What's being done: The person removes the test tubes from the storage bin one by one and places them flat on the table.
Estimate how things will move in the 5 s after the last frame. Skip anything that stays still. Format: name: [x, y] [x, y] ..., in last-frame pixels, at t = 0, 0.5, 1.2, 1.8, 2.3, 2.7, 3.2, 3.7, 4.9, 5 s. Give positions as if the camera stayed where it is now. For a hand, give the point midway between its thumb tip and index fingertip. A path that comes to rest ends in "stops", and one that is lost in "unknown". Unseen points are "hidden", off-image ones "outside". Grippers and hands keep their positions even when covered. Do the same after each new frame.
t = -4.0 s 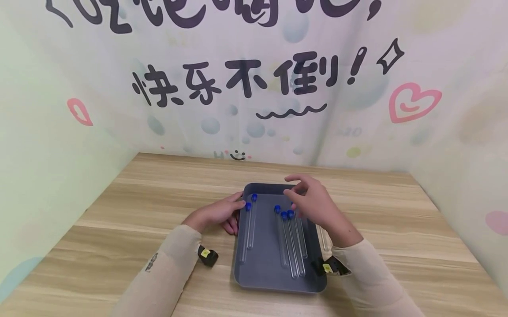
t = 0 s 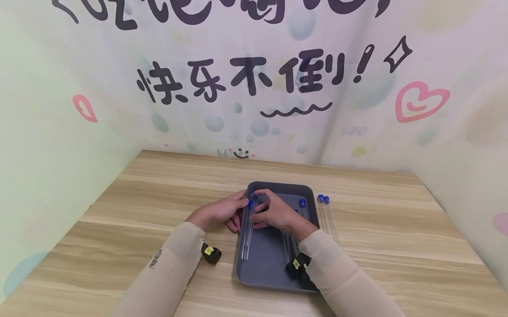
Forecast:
clear test tube with blue cap: [252, 220] [253, 221] [255, 220] [257, 216] [258, 209] [259, 201] [265, 194] [271, 193] [319, 197] [322, 197]
right hand: [251, 205] [250, 206] [252, 205] [256, 200] [256, 194] [259, 185] [265, 178] [272, 177] [319, 182] [321, 183]

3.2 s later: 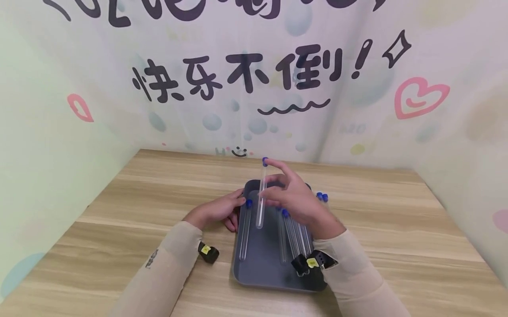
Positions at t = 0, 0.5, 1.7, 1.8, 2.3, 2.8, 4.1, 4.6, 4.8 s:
clear test tube with blue cap: [262, 193] [266, 192] [317, 196] [319, 196] [330, 197] [336, 203] [340, 217] stops
right hand: [262, 176] [269, 175] [317, 180] [319, 181] [326, 184] [331, 189] [333, 197] [333, 201] [333, 202]

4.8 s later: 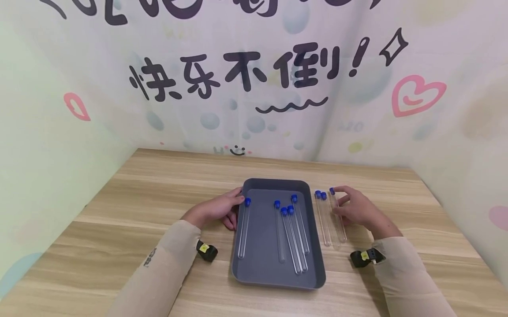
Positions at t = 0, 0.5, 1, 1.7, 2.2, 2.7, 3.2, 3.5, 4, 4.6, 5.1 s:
right hand: [332, 201] [331, 202] [334, 197] [330, 188] [325, 186] [321, 186] [313, 187] [307, 187] [293, 186] [277, 183] [264, 180]

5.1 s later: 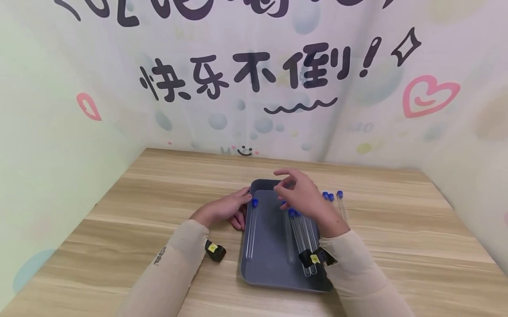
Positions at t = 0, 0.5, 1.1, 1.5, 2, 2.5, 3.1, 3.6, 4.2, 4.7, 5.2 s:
clear test tube with blue cap: [252, 229] [252, 229] [252, 229] [252, 229] [252, 229] [252, 229] [250, 234] [251, 230] [260, 218] [261, 215] [266, 204]
right hand: [273, 181] [264, 188] [257, 197] [257, 199] [257, 201] [255, 208] [251, 213] [254, 209] [257, 204] [257, 199] [263, 187]

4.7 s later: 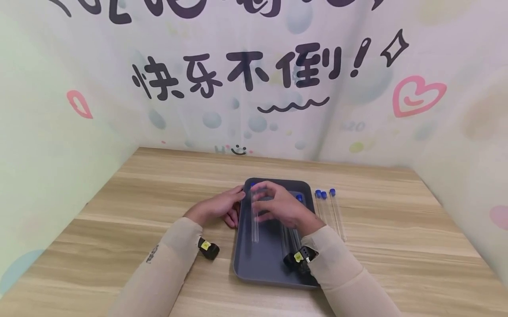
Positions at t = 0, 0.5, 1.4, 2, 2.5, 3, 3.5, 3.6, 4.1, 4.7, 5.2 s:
clear test tube with blue cap: [255, 213] [260, 202] [282, 193] [316, 196] [333, 198] [342, 201] [345, 205] [346, 206] [348, 211] [347, 215] [349, 216]
right hand: [251, 197] [257, 185] [276, 175] [310, 178] [327, 181] [337, 183] [341, 187] [342, 188] [342, 194] [340, 201] [340, 204]

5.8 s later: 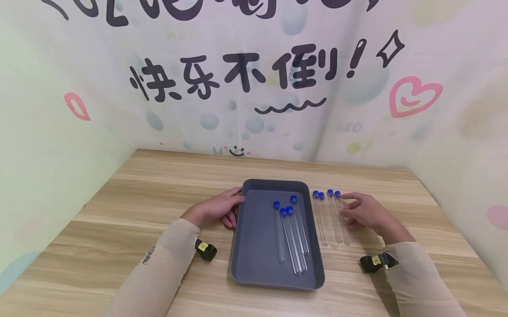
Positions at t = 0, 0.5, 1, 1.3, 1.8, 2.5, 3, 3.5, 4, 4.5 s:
right hand: [339, 205] [339, 200] [333, 195] [328, 193] [320, 193] [307, 188] [284, 179] [267, 184] [269, 191] [271, 194]

